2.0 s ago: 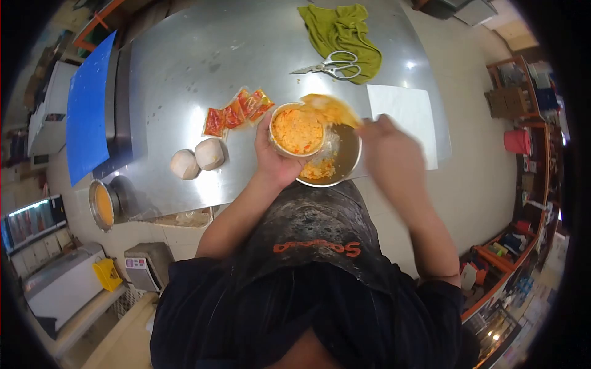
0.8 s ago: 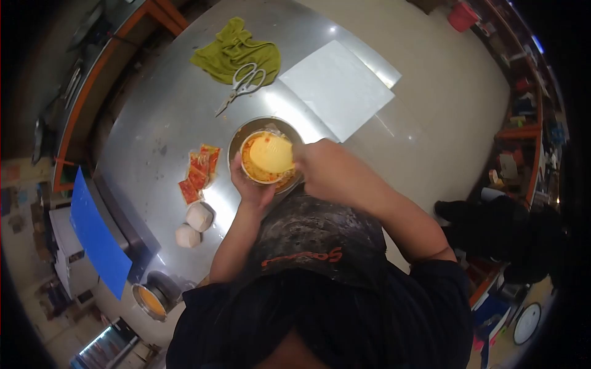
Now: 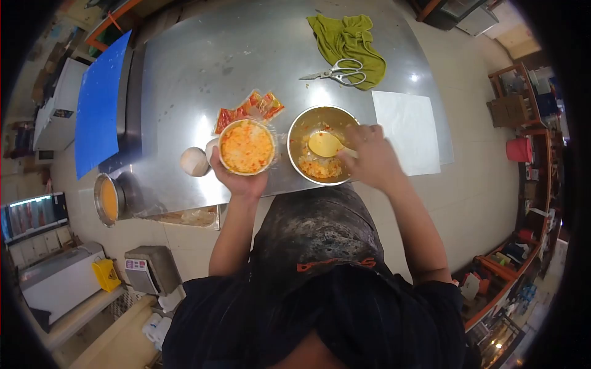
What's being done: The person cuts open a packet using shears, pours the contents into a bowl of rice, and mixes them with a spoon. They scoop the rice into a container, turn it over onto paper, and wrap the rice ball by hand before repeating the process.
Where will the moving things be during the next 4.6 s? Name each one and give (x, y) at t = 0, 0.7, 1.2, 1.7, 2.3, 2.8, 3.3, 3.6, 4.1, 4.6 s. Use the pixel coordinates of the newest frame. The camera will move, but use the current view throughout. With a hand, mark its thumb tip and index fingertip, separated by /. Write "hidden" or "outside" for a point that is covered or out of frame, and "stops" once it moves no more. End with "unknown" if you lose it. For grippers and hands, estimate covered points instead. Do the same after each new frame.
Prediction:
small round plastic container: (247, 148) (266, 155) (405, 131) (406, 136) (353, 129) (310, 137) (315, 140) stops
orange rice ball: (247, 148) (269, 154) (417, 129) (415, 135) (412, 139) stops
white wrapping paper sheet: (407, 132) (407, 132) (407, 132) (407, 132) (407, 132) (407, 132) (408, 135) (402, 135) (395, 141) (395, 139)
left hand: (211, 148)/(236, 123) (239, 148)/(274, 129) (423, 127)/(412, 111) (423, 150)/(424, 127) (395, 135)/(363, 111) (322, 140)/(303, 119) (419, 168)/(423, 146) (397, 164)/(394, 151) (389, 143)/(386, 149) (422, 165)/(429, 152)
right hand: (355, 152)/(353, 130) (375, 208)/(384, 193) (440, 190)/(443, 185) (454, 177)/(455, 168) (440, 175)/(439, 165) (439, 172)/(435, 167) (450, 159)/(452, 156) (446, 164)/(445, 157) (438, 139)/(438, 137) (427, 125)/(426, 119)

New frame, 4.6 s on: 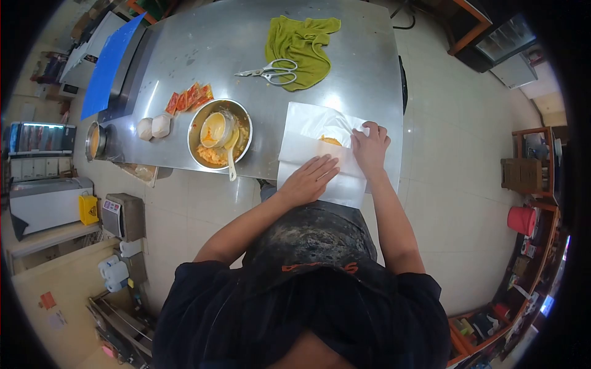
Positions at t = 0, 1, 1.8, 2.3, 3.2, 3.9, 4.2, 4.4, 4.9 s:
orange rice ball: (329, 149) (329, 149) (329, 149) (329, 149) (329, 157) (333, 150) (332, 152) (332, 152) (343, 160)
white wrapping paper sheet: (325, 150) (322, 148) (322, 149) (329, 156) (328, 158) (332, 150) (332, 152) (332, 152) (344, 159)
left hand: (324, 181)/(336, 167) (327, 173)/(336, 160) (325, 171)/(332, 159) (325, 175)/(336, 164) (310, 168)/(314, 158) (316, 151)/(312, 143) (318, 163)/(316, 155) (316, 154)/(317, 146) (335, 155)/(336, 149)
right hand: (356, 139)/(356, 132) (336, 136)/(330, 130) (333, 149)/(327, 130) (332, 181)/(331, 157) (346, 180)/(344, 158) (352, 154)/(354, 146) (350, 165)/(350, 156) (347, 175)/(351, 153) (336, 182)/(346, 148)

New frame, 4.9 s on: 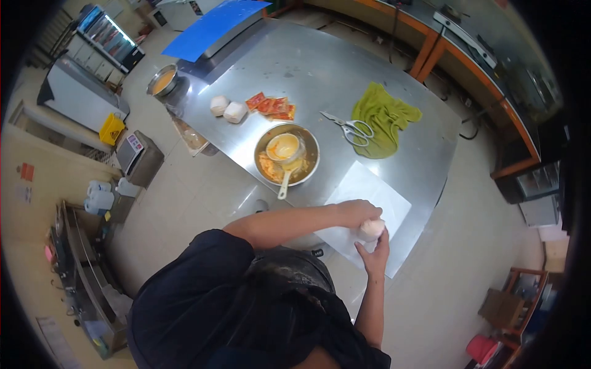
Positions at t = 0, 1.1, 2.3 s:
small round plastic container: (284, 149) (280, 145) (304, 92)
orange rice ball: (371, 230) (203, 133) (206, 88)
white wrapping paper sheet: (371, 230) (207, 137) (206, 88)
left hand: (368, 223)/(371, 219) (202, 133)/(203, 127) (274, 124)/(281, 132)
right hand: (358, 244)/(380, 222) (271, 159)/(291, 128) (295, 163)/(307, 182)

